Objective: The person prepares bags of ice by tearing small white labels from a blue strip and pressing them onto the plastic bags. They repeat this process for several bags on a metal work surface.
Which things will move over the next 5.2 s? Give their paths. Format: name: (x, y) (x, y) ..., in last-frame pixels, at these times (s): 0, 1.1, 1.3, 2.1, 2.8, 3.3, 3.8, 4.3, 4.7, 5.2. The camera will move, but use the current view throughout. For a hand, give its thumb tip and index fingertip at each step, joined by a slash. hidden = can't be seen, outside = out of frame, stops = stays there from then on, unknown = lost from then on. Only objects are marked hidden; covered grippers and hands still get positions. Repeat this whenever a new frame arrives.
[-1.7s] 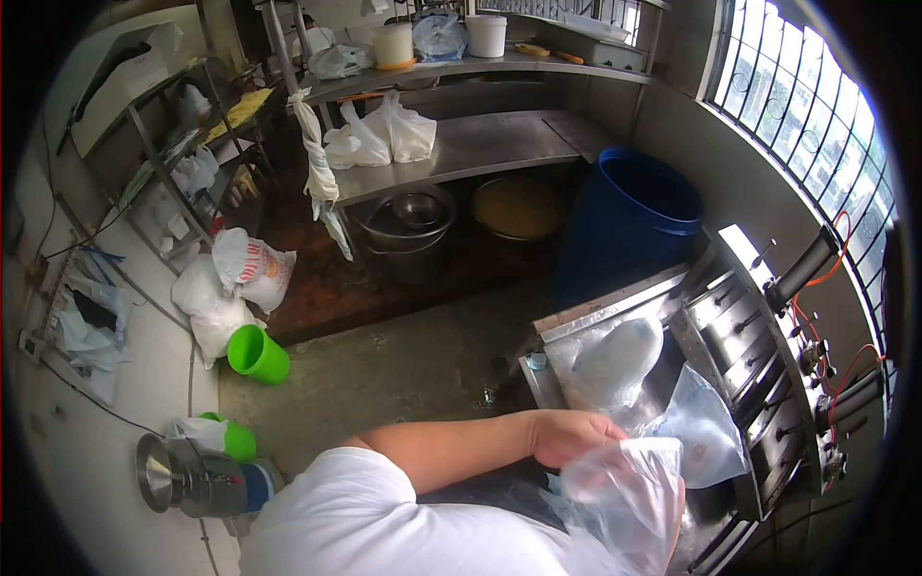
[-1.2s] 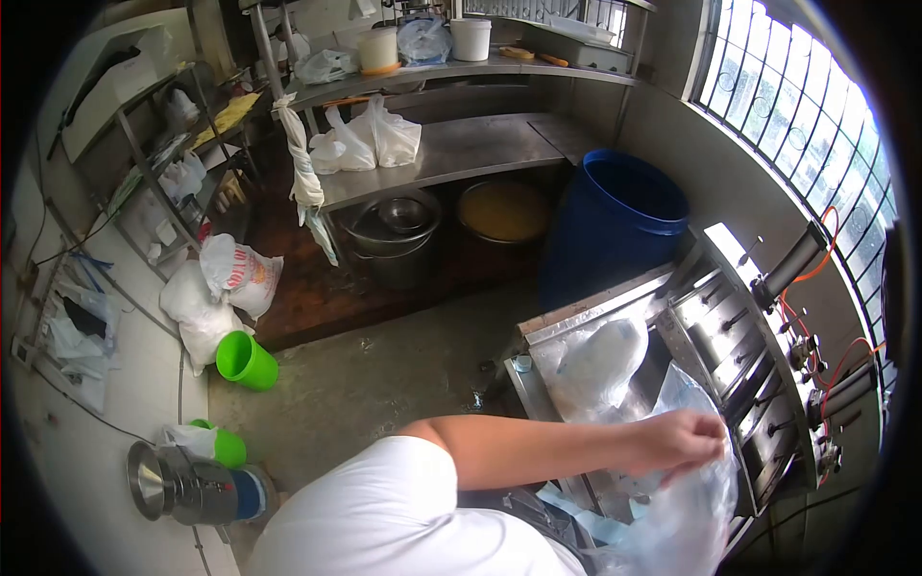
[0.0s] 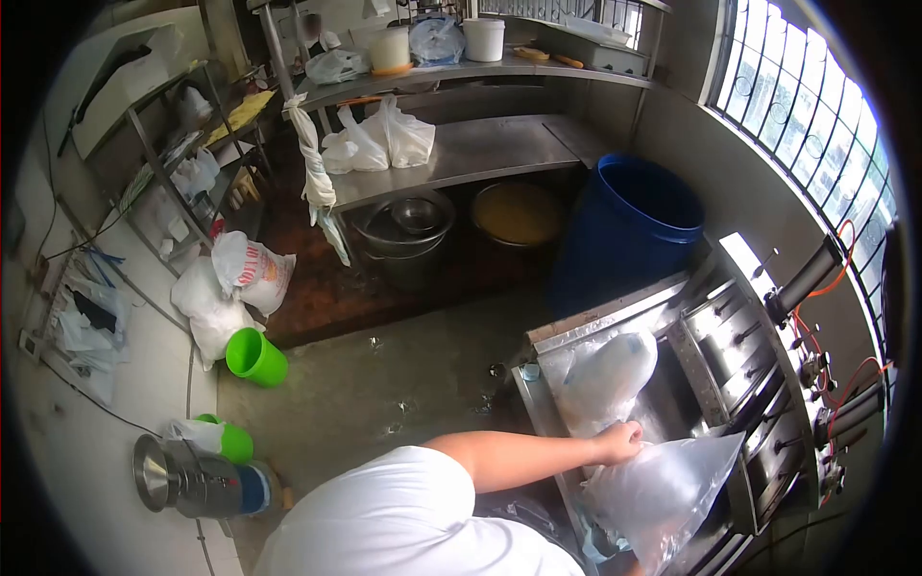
blue label strip: (599, 541) (567, 530) (550, 552) (652, 499) (633, 475) (645, 476) (667, 468) (684, 469) (701, 477) (718, 515)
clear plastic bag: (666, 490) (665, 457) stops
left hand: (637, 447)/(639, 431) (583, 518)/(598, 502) (584, 514)/(596, 513) (578, 486)/(576, 478) (586, 442)/(594, 434) (586, 467)/(592, 461) (592, 417)/(599, 413) (613, 455)/(625, 448) (621, 476)/(633, 459) (622, 464)/(627, 462)
right hand: (646, 517)/(649, 515) (602, 510)/(603, 503) (607, 499)/(608, 492) (577, 503)/(582, 495) (577, 487)/(574, 478) (584, 479)/(587, 469) (591, 485)/(602, 446) (608, 478)/(624, 448) (615, 483)/(630, 455) (612, 512)/(617, 490)

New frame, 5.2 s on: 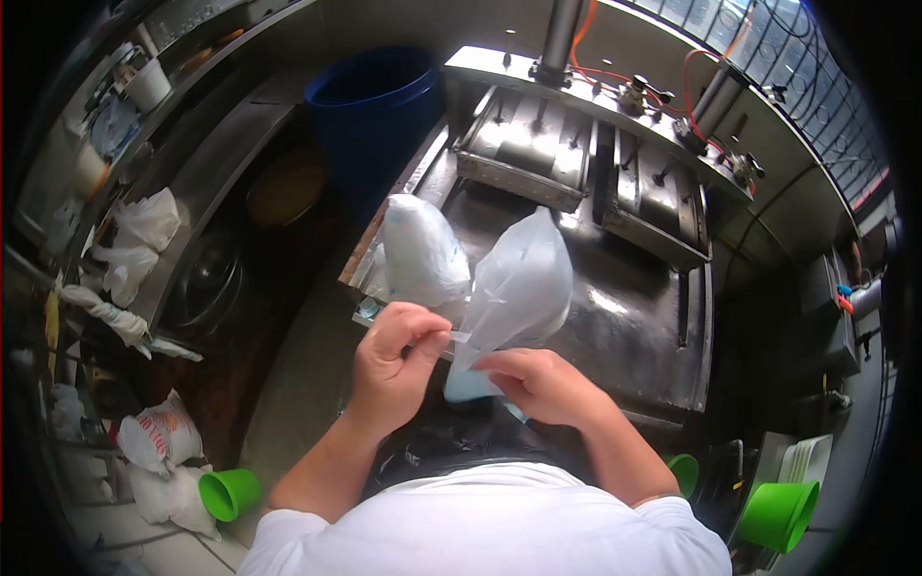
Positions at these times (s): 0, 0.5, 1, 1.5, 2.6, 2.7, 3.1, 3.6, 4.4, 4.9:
blue label strip: (473, 380) (586, 331) (578, 333) (574, 339) (571, 317) (566, 313) (527, 352) (541, 358) (497, 384) (558, 350)
clear plastic bag: (519, 285) (519, 285) (497, 268) (502, 281) (486, 288) (496, 283) (521, 279) (529, 279) stops
clear plastic bag: (424, 252) (424, 252) (424, 252) (424, 252) (424, 252) (424, 252) (424, 252) (424, 252) (389, 224) (466, 385)
small white label: (455, 337) (538, 372) (505, 327) hidden hidden hidden hidden hidden (534, 273) (534, 273)
left hand: (447, 336)/(449, 331) (523, 362)/(528, 360) (491, 319)/(493, 313) (502, 303)/(500, 295) (483, 339)/(450, 299) (504, 333)/(477, 275) (518, 327)/(511, 283) (405, 268)/(374, 254) (292, 192)/(308, 192) (441, 289)/(480, 301)
right hand: (507, 375)/(486, 354) (567, 289)/(580, 207) (500, 330)/(527, 282) (496, 334)/(524, 289) (506, 344)/(535, 280) (504, 343)/(525, 283) (514, 324)/(536, 289) (524, 361)/(535, 349) (463, 327)/(459, 307) (497, 386)/(496, 395)

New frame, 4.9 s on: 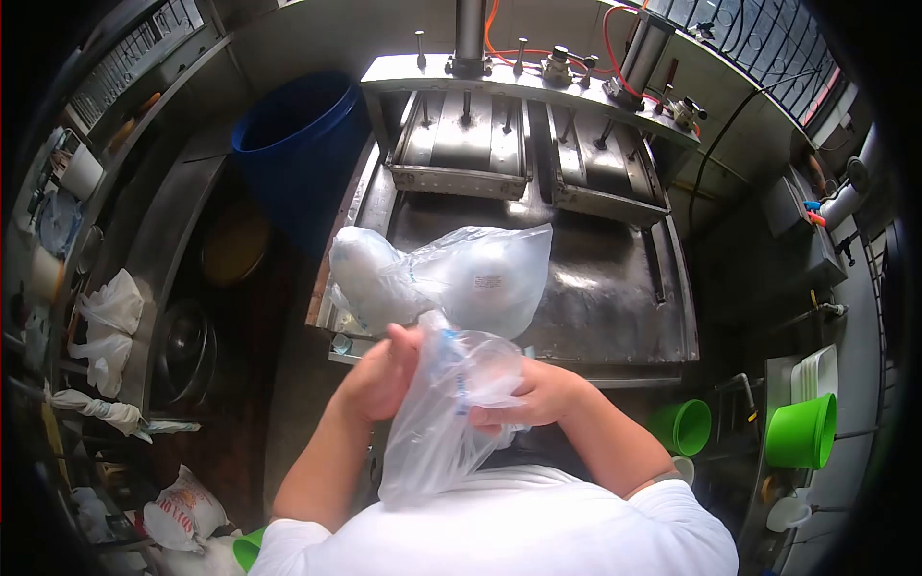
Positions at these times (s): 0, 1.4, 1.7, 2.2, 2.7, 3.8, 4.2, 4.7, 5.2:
blue label strip: (527, 357) (563, 338) (543, 356) (517, 408) (498, 382) (532, 372) (607, 402) (572, 401) (477, 470)
clear plastic bag: (447, 410) (492, 278) stops
small white label: hidden hidden hidden hidden hidden (538, 371) (598, 358) (566, 407) (498, 472)
left hand: (396, 323)/(440, 324) (491, 330)/(432, 262) (495, 310)/(439, 252) (491, 383)/(510, 367) (476, 371)/(472, 372) (491, 360)/(492, 357) (557, 369)/(568, 359) (537, 404)/(537, 387) (478, 448)/(481, 443)
right hand: (475, 408)/(477, 416) (557, 286)/(565, 257) (492, 312)/(498, 275) (492, 369)/(496, 374) (507, 391)/(504, 379) (545, 381)/(534, 365) (562, 387)/(548, 354) (546, 426)/(545, 399) (499, 465)/(486, 449)

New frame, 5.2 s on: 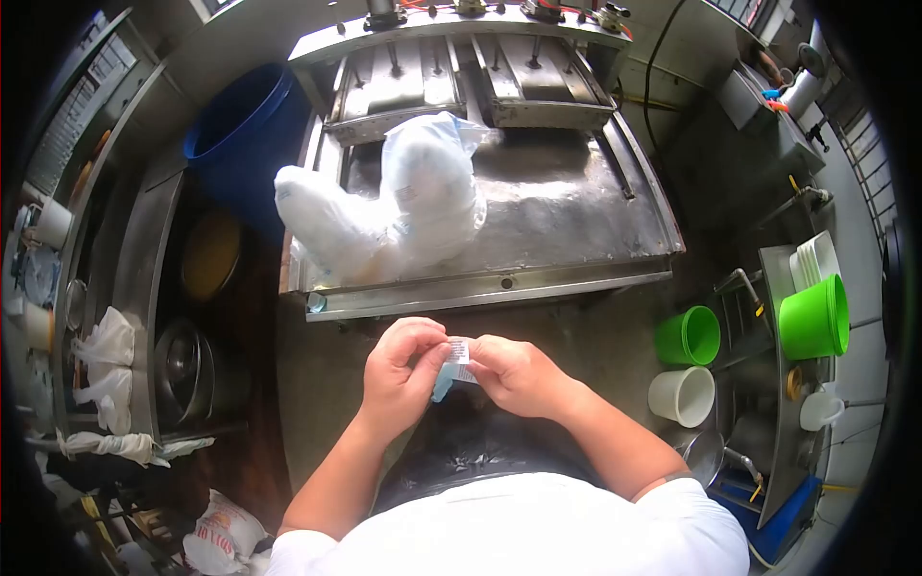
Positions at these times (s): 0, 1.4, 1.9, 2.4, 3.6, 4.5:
blue label strip: (449, 372) (448, 237) (451, 256) (442, 314) (352, 299) (375, 339)
small white label: (458, 350) (383, 166) hidden hidden (413, 170) (413, 170)
left hand: (445, 344)/(446, 337) (406, 167)/(373, 153) (423, 219)/(372, 193) (418, 303)/(419, 278) (339, 296)/(322, 284) (288, 302)/(274, 295)
right hand: (476, 365)/(454, 344) (411, 154)/(412, 131) (455, 223)/(454, 180) (430, 306)/(425, 294) (350, 287)/(346, 291) (360, 303)/(329, 287)

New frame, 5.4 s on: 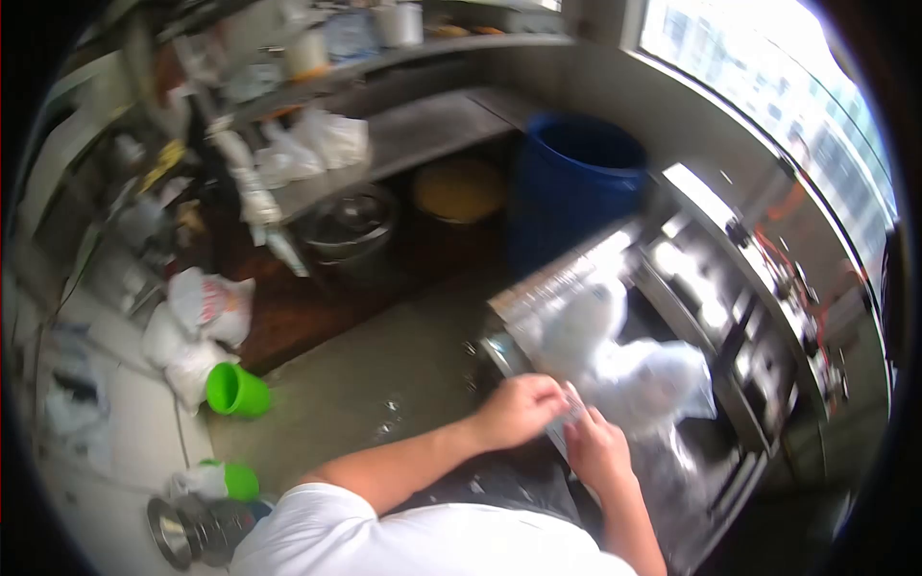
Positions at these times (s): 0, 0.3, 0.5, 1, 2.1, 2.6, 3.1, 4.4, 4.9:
blue label strip: (573, 418) (575, 436) (575, 440) (595, 390) (605, 409) (649, 475) (683, 532) (626, 493) (652, 480)
clear plastic bag: (582, 325) (582, 325) (582, 325) (588, 325) (618, 313) (661, 483) (650, 504) (649, 382) (670, 381)
small white label: (569, 395) (573, 381) hidden hidden (630, 311) hidden hidden hidden hidden
left hand: (564, 397)/(561, 398) (572, 373)/(569, 376) (593, 326)/(588, 328) (599, 307)/(590, 307) (616, 264)/(614, 260) (668, 420)/(665, 428) (659, 461)/(666, 460) (646, 364)/(643, 364) (650, 412)/(660, 366)
right hand: (570, 427)/(570, 386) (580, 434)/(588, 411) (578, 434)/(586, 413) (612, 299)/(631, 268) (638, 343)/(641, 339) (677, 500)/(689, 477) (689, 490)/(713, 461) (665, 398)/(659, 394) (687, 403)/(701, 386)

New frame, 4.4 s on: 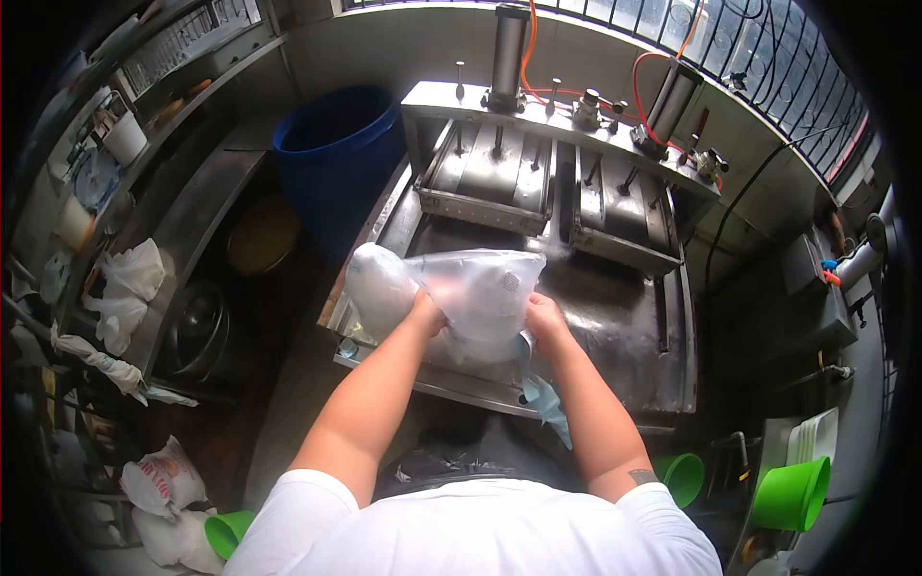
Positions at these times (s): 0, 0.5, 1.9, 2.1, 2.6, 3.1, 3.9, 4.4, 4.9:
blue label strip: (545, 400) (549, 380) (402, 415) (394, 407) (412, 414) (387, 411) (408, 405) (402, 364) (417, 364)
clear plastic bag: (483, 295) (486, 287) (434, 291) stops
small white label: hidden hidden hidden hidden hidden (365, 358) (364, 333) hidden hidden
left hand: (468, 282)/(468, 282) (493, 326)/(471, 279) (390, 403)/(392, 406) (372, 389)/(372, 384) (390, 389)/(385, 381) (361, 361)/(356, 354) (354, 328)/(353, 328) (357, 280)/(354, 276) (345, 289)/(347, 286)
right hand: (512, 296)/(505, 296) (525, 292)/(534, 265) (399, 388)/(400, 381) (405, 404)/(407, 401) (403, 392)/(400, 385) (402, 389)/(384, 365) (406, 377)/(406, 368) (361, 275)/(379, 234) (396, 290)/(401, 281)

